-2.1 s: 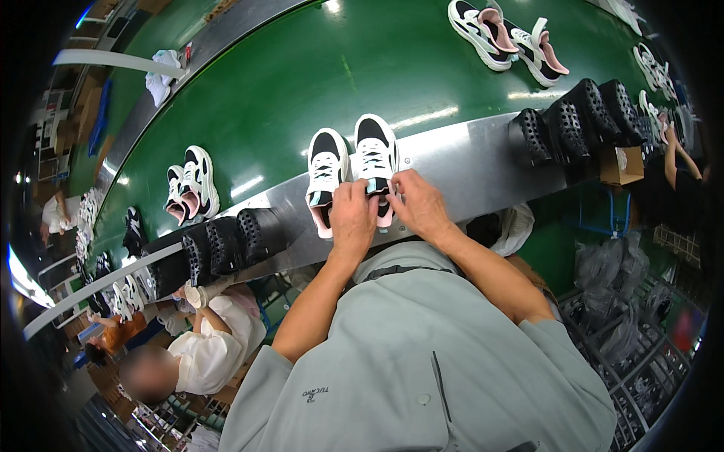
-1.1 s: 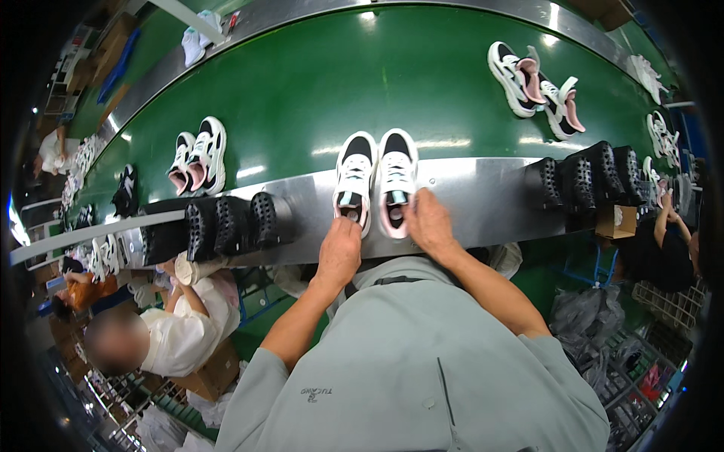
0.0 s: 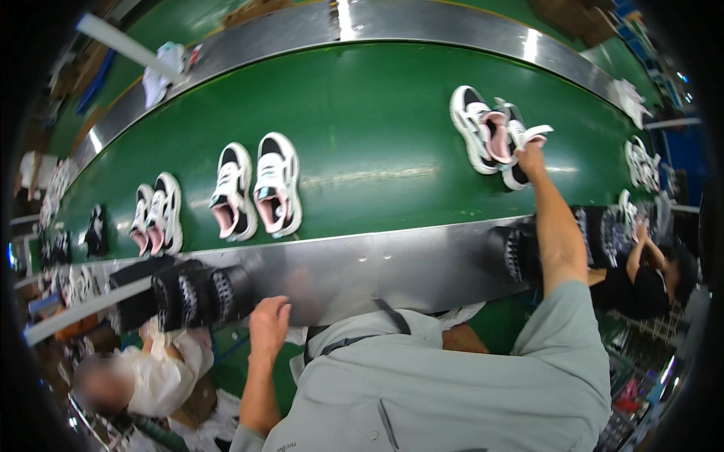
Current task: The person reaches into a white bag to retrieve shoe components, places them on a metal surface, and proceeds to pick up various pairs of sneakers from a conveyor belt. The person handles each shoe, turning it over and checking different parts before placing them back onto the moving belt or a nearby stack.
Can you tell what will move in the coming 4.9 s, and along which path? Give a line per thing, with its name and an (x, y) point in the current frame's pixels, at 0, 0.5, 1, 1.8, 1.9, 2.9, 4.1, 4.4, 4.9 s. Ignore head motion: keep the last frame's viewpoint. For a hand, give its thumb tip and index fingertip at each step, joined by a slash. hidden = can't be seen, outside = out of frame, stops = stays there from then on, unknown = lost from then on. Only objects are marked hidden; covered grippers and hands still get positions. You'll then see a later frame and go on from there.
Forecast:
white and black sneaker: (478, 130) (442, 137) (319, 267) (329, 277) (329, 277) (329, 277) (325, 263) (338, 255) (343, 256)
white and black sneaker: (517, 145) (472, 146) (361, 249) (389, 271) (391, 273) (384, 265) (404, 243) (382, 246) (383, 261)
black studded insole: hidden hidden hidden hidden hidden (400, 306) (400, 264) hidden hidden
left hand: (286, 307)/(283, 299) (316, 303)/(315, 292) (345, 269)/(339, 220) (390, 249)/(379, 245) (390, 252)/(378, 247) (387, 244)/(376, 241) (376, 290)/(359, 279) (338, 274)/(327, 252) (177, 312)/(162, 314)
right hand: (515, 153)/(521, 145) (460, 147)/(470, 146) (355, 274)/(370, 265) (553, 285)/(564, 285) (561, 279)/(574, 279) (415, 320)/(436, 318) (406, 255)/(419, 253) (389, 263)/(404, 254) (390, 297)/(405, 298)

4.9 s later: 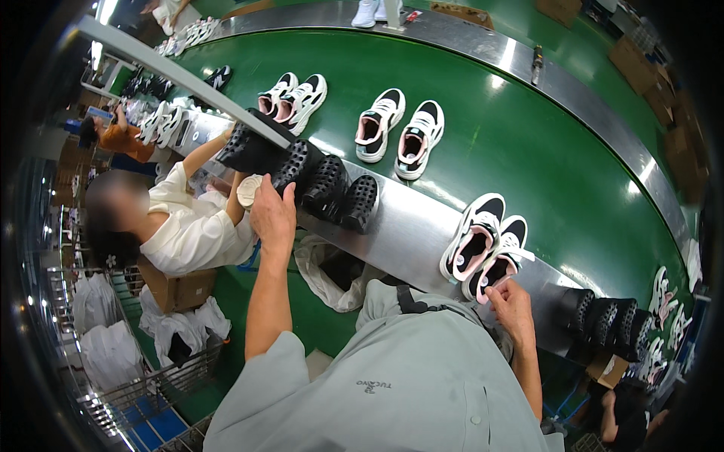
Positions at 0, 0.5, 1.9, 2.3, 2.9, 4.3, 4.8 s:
white and black sneaker: (472, 237) (472, 236) (464, 237) (463, 243) (465, 245) (453, 263) (453, 259)
white and black sneaker: (499, 259) (518, 256) stops
black studded insole: (292, 167) (360, 139) (463, 254) hidden hidden hidden hidden
left hand: (293, 185)/(274, 177) (352, 196)/(325, 171) (468, 242)/(465, 239) (470, 245)/(469, 241) (444, 242)/(450, 226) (418, 269)/(424, 253) (417, 237)/(451, 216)
right hand: (489, 290)/(497, 299) (462, 243)/(469, 230) (453, 267)/(478, 259) (460, 258)/(472, 253) (463, 257)/(460, 245) (473, 271)/(473, 270) (466, 273)/(467, 272)

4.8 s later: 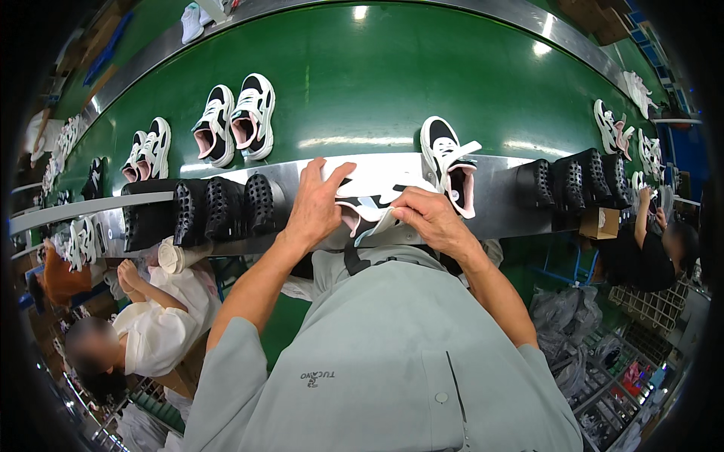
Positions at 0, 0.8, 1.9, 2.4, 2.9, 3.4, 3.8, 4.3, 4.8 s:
white and black sneaker: (377, 206) (370, 206) (362, 168) stops
white and black sneaker: (449, 165) (449, 165) (449, 165) (461, 167) (452, 177) (449, 162) (439, 163) (431, 168) (432, 175)
left hand: (332, 204)/(351, 164) (348, 200)/(374, 171) (362, 203)/(362, 188) (384, 222)/(386, 209) (417, 179)/(409, 176) (431, 184)/(440, 172) (421, 190)/(429, 181) (414, 193)/(401, 195) (409, 188)/(400, 195)
right hand: (394, 214)/(396, 212) (375, 213)/(389, 214) (374, 201)/(386, 210) (468, 216)/(474, 213) (442, 184)/(442, 166) (428, 195)/(440, 198) (417, 191)/(421, 197) (406, 199)/(409, 204) (431, 168)/(432, 178)

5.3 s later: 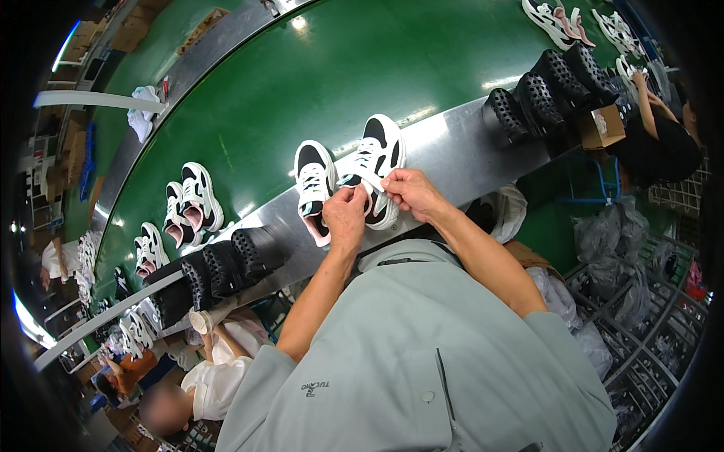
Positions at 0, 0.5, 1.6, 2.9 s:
white and black sneaker: (316, 191) (316, 191) (319, 189) (222, 167)
white and black sneaker: (374, 169) (372, 161) (354, 173) (253, 146)
left hand: (360, 187)/(364, 195) (373, 192)/(367, 190) (367, 232)/(363, 207) (350, 231)/(333, 188)
right hand: (380, 183)/(384, 190) (396, 189)/(401, 189) (377, 193)/(386, 186) (420, 170)/(437, 147)

